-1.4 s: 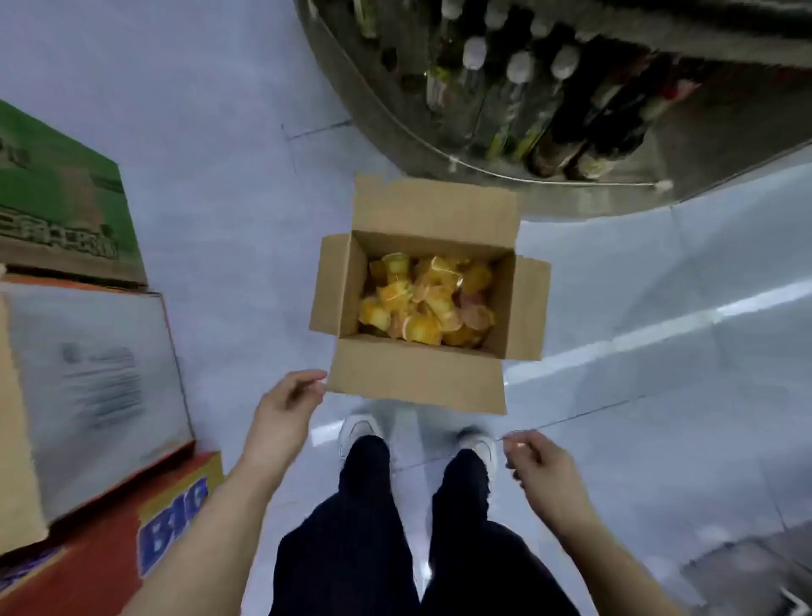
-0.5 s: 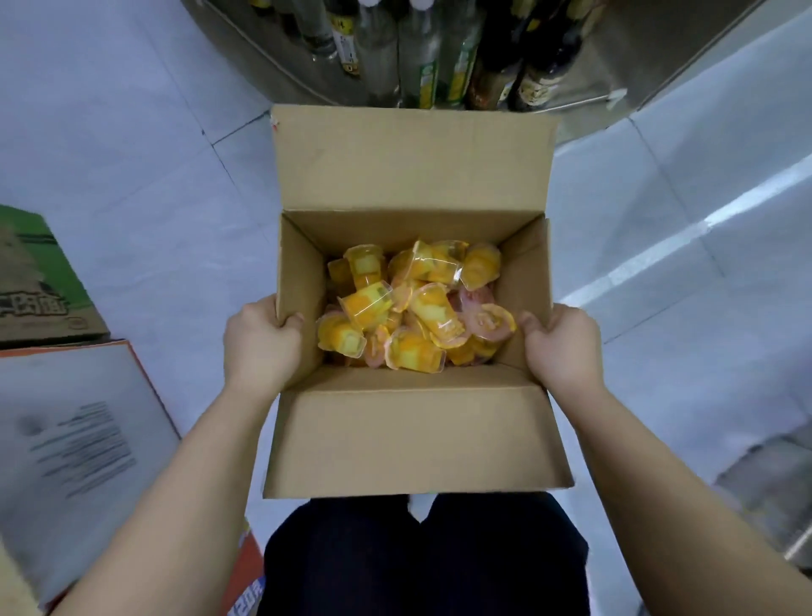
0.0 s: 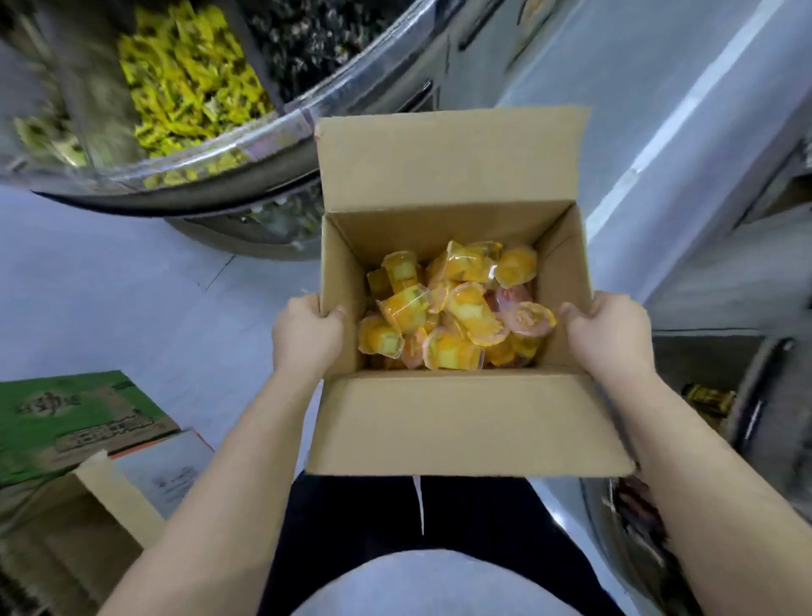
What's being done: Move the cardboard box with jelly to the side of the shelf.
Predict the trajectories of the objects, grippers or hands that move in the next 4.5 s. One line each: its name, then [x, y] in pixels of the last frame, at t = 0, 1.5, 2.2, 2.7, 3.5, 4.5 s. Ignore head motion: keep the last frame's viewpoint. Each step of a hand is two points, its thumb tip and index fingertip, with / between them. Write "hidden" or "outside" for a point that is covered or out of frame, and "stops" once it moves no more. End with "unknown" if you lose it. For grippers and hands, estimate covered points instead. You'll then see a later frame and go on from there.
open cardboard box: [457, 292] outside outside outside outside outside
left hand: [337, 305]/[329, 319] outside outside outside outside outside
right hand: [564, 298]/[580, 325] outside outside outside outside outside

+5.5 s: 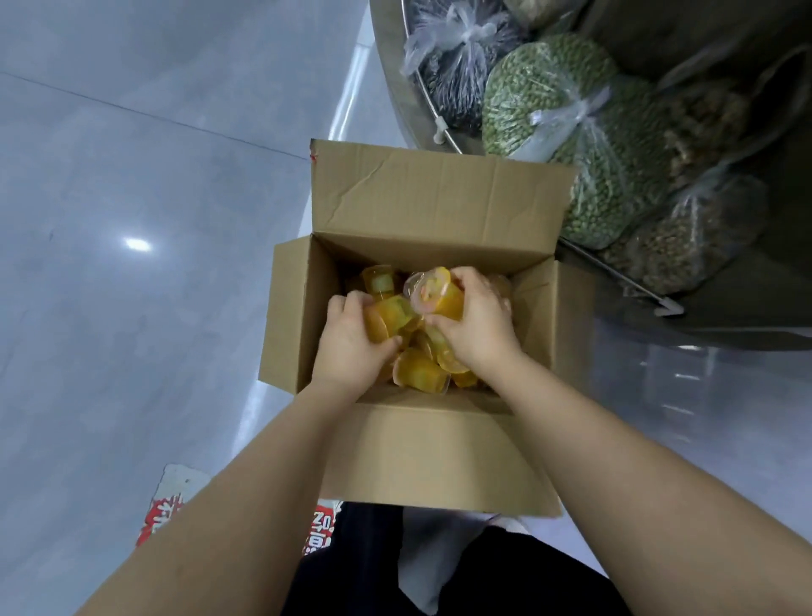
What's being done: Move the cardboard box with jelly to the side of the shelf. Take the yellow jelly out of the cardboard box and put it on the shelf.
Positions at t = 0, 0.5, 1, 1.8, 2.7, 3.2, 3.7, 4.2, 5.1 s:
yellow jelly cup: hidden hidden hidden hidden hidden hidden [442, 338] [440, 324] [471, 320]

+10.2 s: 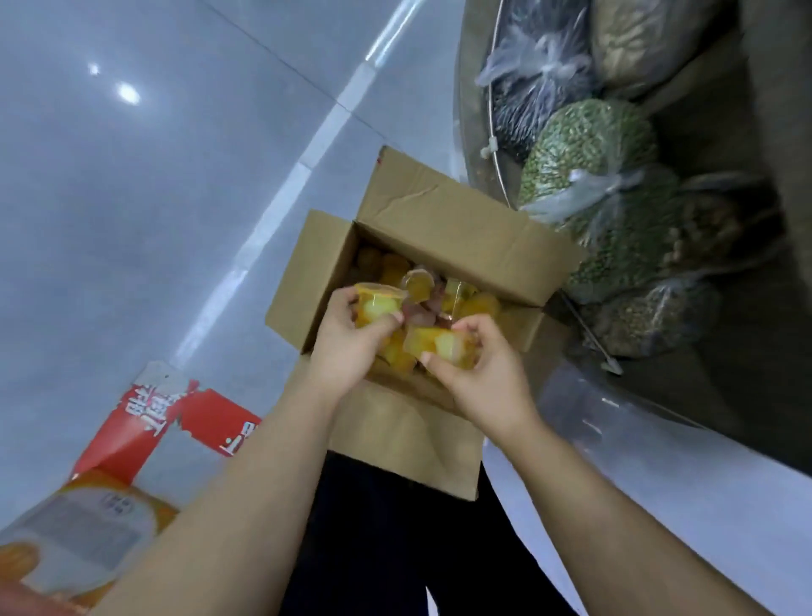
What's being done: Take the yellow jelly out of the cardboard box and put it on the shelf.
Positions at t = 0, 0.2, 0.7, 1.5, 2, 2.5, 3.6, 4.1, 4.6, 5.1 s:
yellow jelly cup: [378, 307] [282, 303] hidden hidden hidden hidden hidden hidden hidden hidden
yellow jelly cup: [443, 347] [513, 389] hidden hidden hidden hidden hidden hidden hidden hidden
left hand: [403, 313]/[378, 291] [371, 357]/[290, 245] unknown
right hand: [420, 354]/[449, 333] [452, 431]/[498, 281] unknown

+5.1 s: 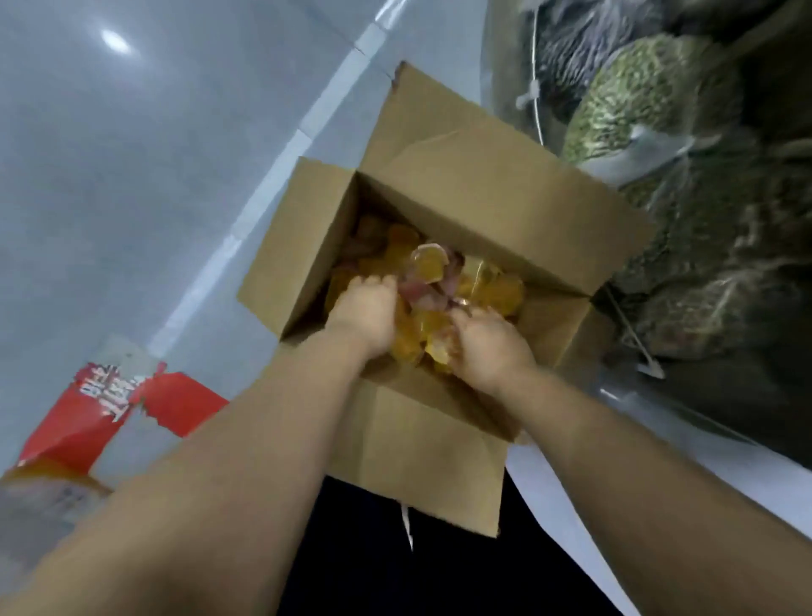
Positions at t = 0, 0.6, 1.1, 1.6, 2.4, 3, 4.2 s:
yellow jelly cup: [444, 347] [478, 333] hidden hidden hidden hidden hidden
left hand: [391, 311]/[395, 278] [410, 305]/[410, 236] unknown
right hand: [446, 345]/[448, 314] [448, 362]/[467, 297] unknown

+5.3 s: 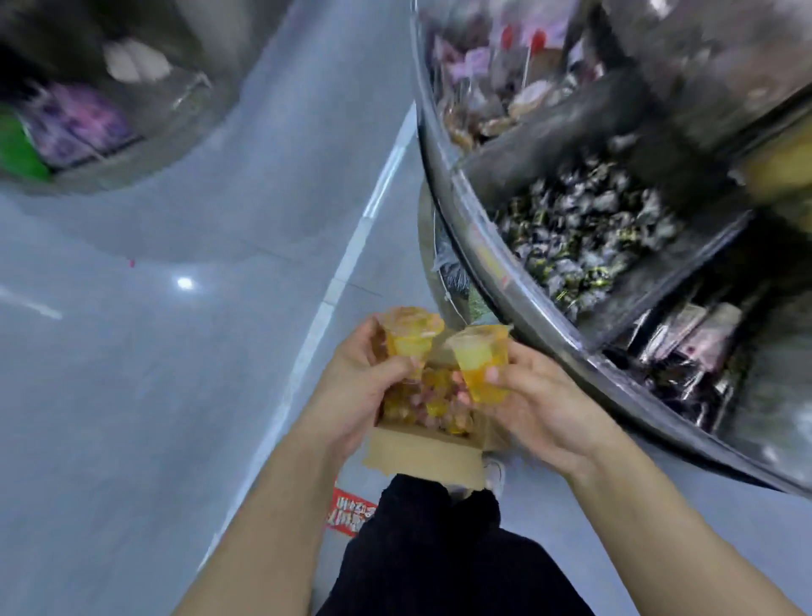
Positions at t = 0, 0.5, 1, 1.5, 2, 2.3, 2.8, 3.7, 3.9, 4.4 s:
yellow jelly cup: [410, 335] outside outside outside outside outside outside hidden hidden hidden
yellow jelly cup: [481, 361] outside outside outside outside outside outside hidden hidden hidden
yellow jelly cup: [440, 378] [440, 378] [440, 378] [440, 378] [440, 378] [440, 378] [440, 378] [440, 378] [440, 378] [451, 391]
left hand: [420, 371]/[423, 322] outside outside outside outside outside outside [407, 419]/[408, 413] [434, 410]/[424, 394] [428, 406]/[413, 393]
right hand: [470, 381]/[454, 347] outside outside outside outside outside outside [445, 412]/[448, 409] [439, 384]/[447, 387] [443, 393]/[448, 389]

